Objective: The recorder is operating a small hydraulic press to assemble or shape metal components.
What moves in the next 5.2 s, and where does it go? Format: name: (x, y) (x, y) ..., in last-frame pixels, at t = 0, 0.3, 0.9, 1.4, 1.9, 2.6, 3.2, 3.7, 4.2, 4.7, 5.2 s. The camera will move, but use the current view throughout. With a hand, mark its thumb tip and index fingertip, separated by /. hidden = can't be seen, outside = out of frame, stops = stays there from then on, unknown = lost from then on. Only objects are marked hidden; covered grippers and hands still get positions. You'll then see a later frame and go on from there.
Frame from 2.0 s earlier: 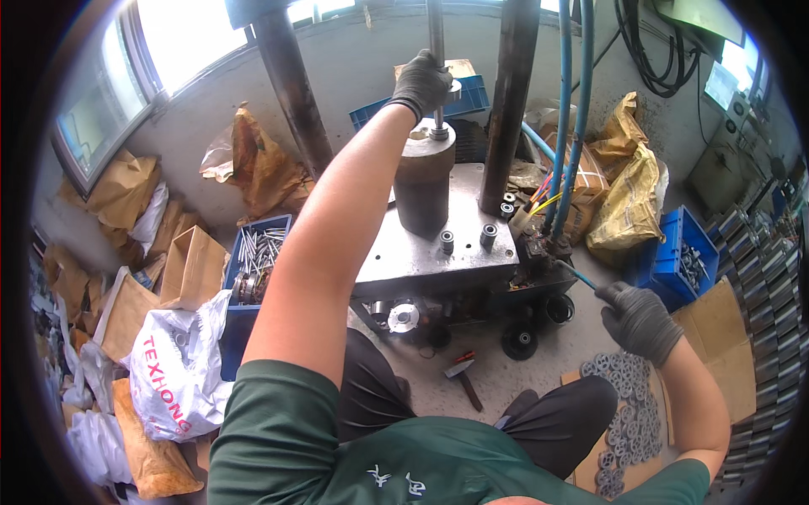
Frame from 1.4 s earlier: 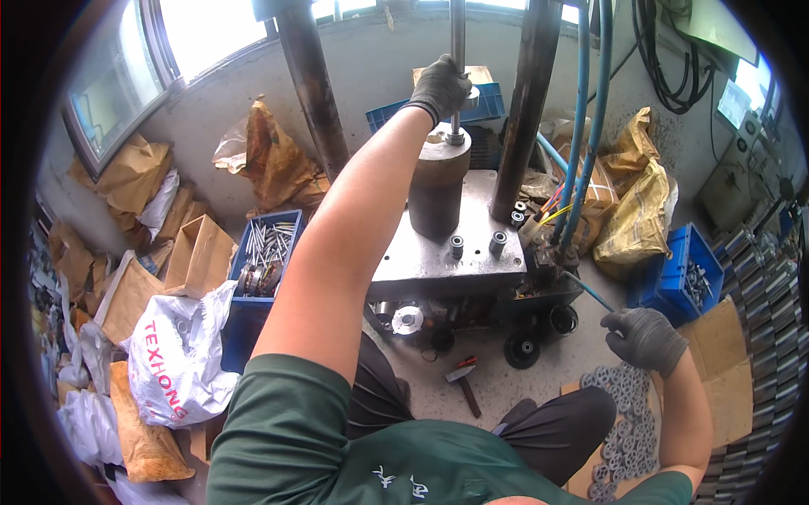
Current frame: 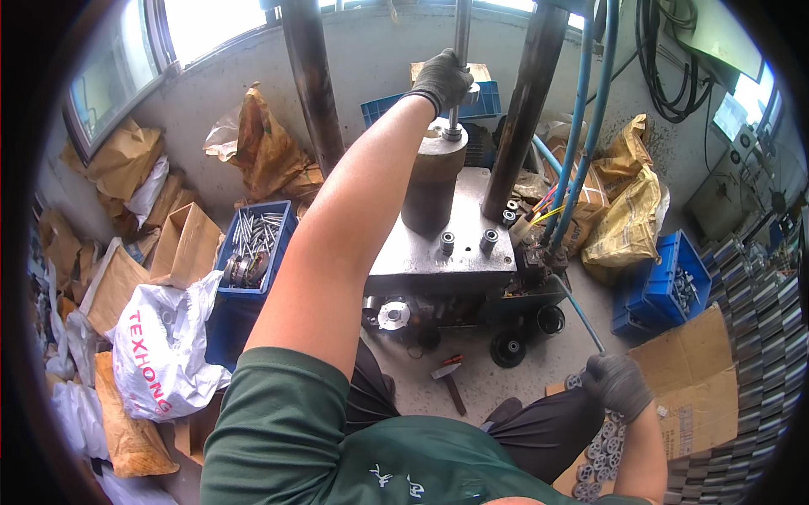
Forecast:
blue press lever with ball knob: (585, 322) (587, 314) (586, 319) (604, 260) (582, 320) (583, 316) (584, 317) (585, 314) (584, 316) (605, 264) (603, 255)
steel shaft with rotor and bearings: (456, 91) (456, 91) (456, 92) (456, 91) (457, 92) (458, 93) (458, 93) (458, 93) (458, 93) (458, 93) (434, 100)
steel sleeve tube: (463, 27) (461, 28) (462, 28) (463, 27) (464, 24) (464, 28) (464, 28) (464, 28) (464, 30) (463, 32) (412, 38)
left hand: (473, 85)/(460, 77) (477, 81)/(461, 76) (473, 87)/(459, 81) (474, 86)/(460, 81) (473, 89)/(460, 84) (474, 87)/(460, 81) (474, 80)/(461, 77) (475, 89)/(462, 83) (474, 92)/(461, 87) (473, 89)/(461, 82) (451, 100)/(443, 102)
right hand: (590, 374)/(597, 372) (598, 359)/(598, 350) (596, 369)/(593, 358) (643, 204)/(647, 180) (587, 379)/(587, 370) (596, 360)/(594, 351) (596, 366)/(592, 357) (598, 359)/(595, 349) (598, 364)/(594, 354) (656, 209)/(652, 198) (638, 188)/(639, 181)

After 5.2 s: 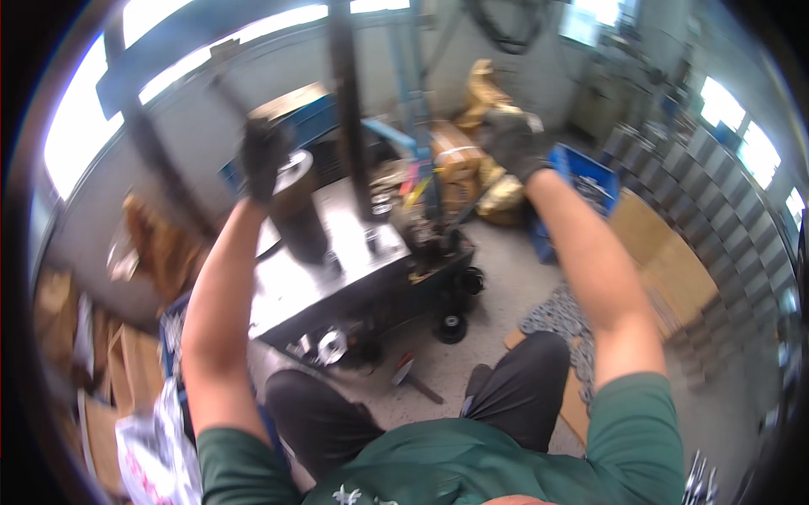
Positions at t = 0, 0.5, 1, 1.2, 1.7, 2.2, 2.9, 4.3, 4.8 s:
blue press lever with ball knob: (475, 202) (489, 235) (498, 242) stops
steel shaft with rotor and bearings: (268, 141) (319, 288) (313, 293) (318, 309) (393, 353) (562, 358) outside hidden hidden
steel sleeve tube: (229, 96) (268, 266) (293, 268) (298, 274) stops
left hand: (282, 134)/(275, 139) (318, 285)/(321, 265) (321, 293)/(319, 281) (308, 289)/(326, 294) (387, 320)/(398, 322) (461, 314)/(466, 303) (461, 350)/(470, 340) (289, 432)/(284, 430) (366, 480)/(355, 476)
right hand: (482, 126)/(480, 120) (512, 195)/(512, 188) (427, 310)/(439, 287) (398, 330)/(401, 306) (404, 341)/(394, 346) (586, 347)/(559, 350) (711, 504)/outside (464, 305)/(460, 295) (435, 307)/(433, 303)

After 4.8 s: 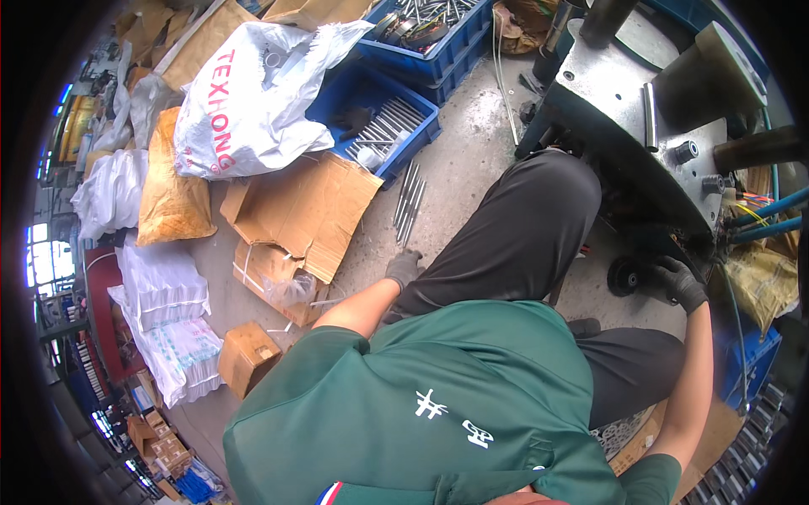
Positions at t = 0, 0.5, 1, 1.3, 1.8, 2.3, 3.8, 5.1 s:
steel shaft: hidden hidden (419, 222) (418, 214) (472, 40) (674, 141) (566, 388) (569, 361)
left hand: (424, 269)/(420, 255) (437, 242)/(434, 229) (423, 242)/(413, 235) (423, 240)/(416, 238) (485, 94)/(485, 96) (680, 152)/(684, 155) (575, 251)/(582, 241) (565, 249)/(568, 238)
right hand: (656, 269)/(654, 262) (667, 287)/(664, 283) (666, 301)/(663, 288) (664, 296)/(660, 287) (666, 274)/(662, 272) (665, 275)/(662, 264) (575, 389)/(569, 386) (569, 356)/(571, 353)

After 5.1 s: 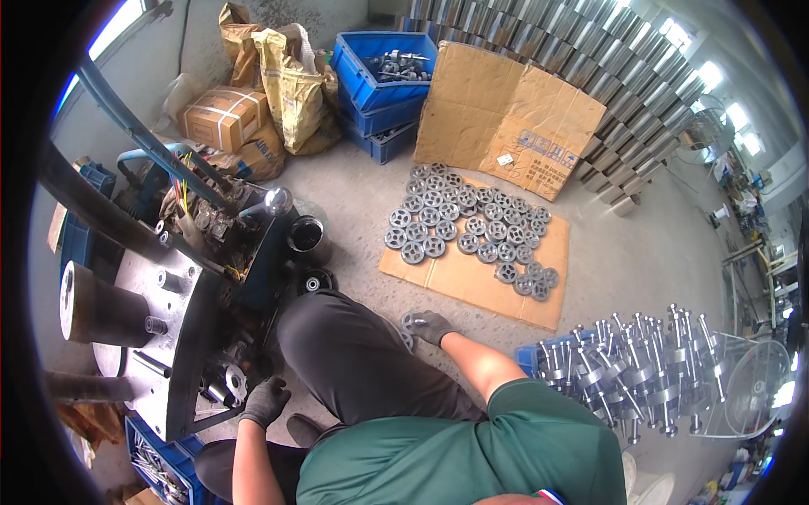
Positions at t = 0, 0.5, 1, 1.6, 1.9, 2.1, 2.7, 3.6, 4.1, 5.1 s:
steel shaft: (417, 324) (411, 310) (433, 292) (459, 271) (391, 222) (323, 233) (199, 354) (229, 336) (223, 355) (203, 367)
round gray rotor with holes: (412, 326) (409, 323) (412, 324) (451, 301) (422, 234) (362, 230) (255, 368) (279, 369) (272, 364) (239, 363)
small ring bearing: hidden hidden hidden hidden hidden hidden (193, 271) (178, 308) (213, 353) (187, 365)
left hand: (288, 394)/(282, 385) (288, 395)/(282, 387) (290, 389)/(283, 378) (295, 370)/(289, 362) (295, 360)/(289, 348) (288, 349)/(278, 332) (222, 351)/(236, 349) (251, 347)/(268, 349) (236, 351)/(252, 343) (214, 352)/(226, 354)
right hand: (410, 328)/(410, 323) (403, 320)/(406, 306) (404, 321)/(410, 313) (441, 290)/(446, 289) (405, 239)/(403, 233) (351, 249)/(344, 242) (194, 278)/(182, 265) (178, 314)/(179, 304) (220, 355)/(210, 352) (233, 330)/(229, 322)

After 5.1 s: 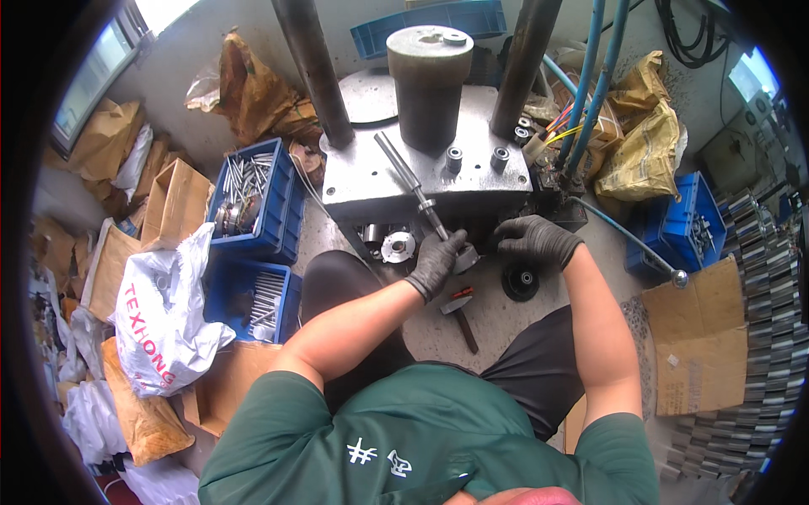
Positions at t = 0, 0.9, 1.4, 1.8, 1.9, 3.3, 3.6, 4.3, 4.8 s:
blue press lever with ball knob: (628, 235) (628, 235) (628, 235) (628, 235) (628, 235) (606, 243) stops
steel sleeve tube: (397, 160) outside outside outside outside outside outside outside outside
steel shaft: (437, 223) (381, 4) (407, 1) (416, 5) (421, 3) (430, 6) (432, 6) stops
round gray rotor with holes: (463, 259) (398, 29) (423, 34) (426, 35) (430, 34) (434, 36) stops
small ring bearing: (427, 205) outside outside outside outside outside outside outside outside
left hand: (463, 231)/(463, 242) (405, 13)/(397, 14) (427, 5)/(422, 16) (438, 13)/(430, 22) (439, 10)/(430, 20) outside/(436, 2) outside (456, 0)/outside (455, 3)/outside
right hand: (503, 246)/(498, 235) (502, 257)/(496, 244) (511, 270)/(500, 253) (519, 275)/(509, 254) (537, 269)/(529, 247) (621, 297)/(621, 281) (621, 305)/(619, 291) (621, 307)/(619, 291) (623, 305)/(622, 299)

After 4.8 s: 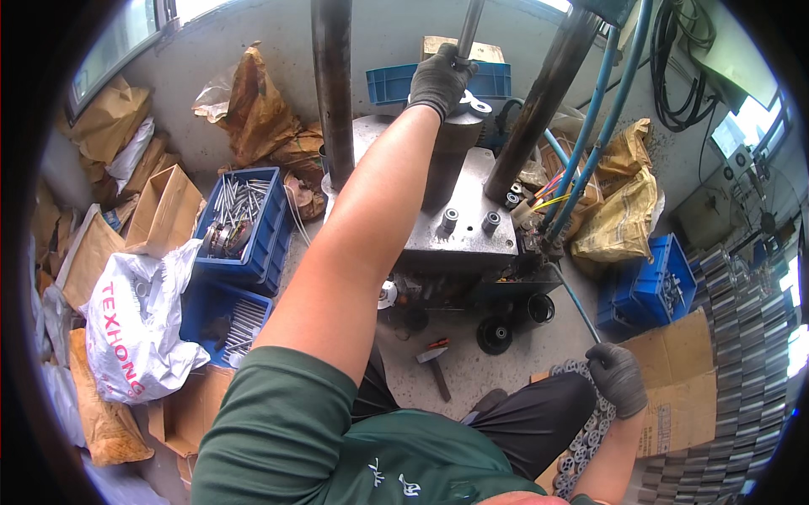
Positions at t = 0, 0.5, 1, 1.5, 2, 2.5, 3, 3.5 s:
blue press lever with ball knob: (580, 309) (580, 309) (580, 309) (610, 253) (581, 314) (583, 310) (583, 311) (583, 299)
right hand: (596, 360)/(594, 354) (593, 358)/(594, 355) (593, 360)/(594, 353) (666, 201)/(667, 190) (589, 369)/(586, 360) (598, 362)/(593, 351) (593, 369)/(588, 364) (606, 347)/(604, 323)

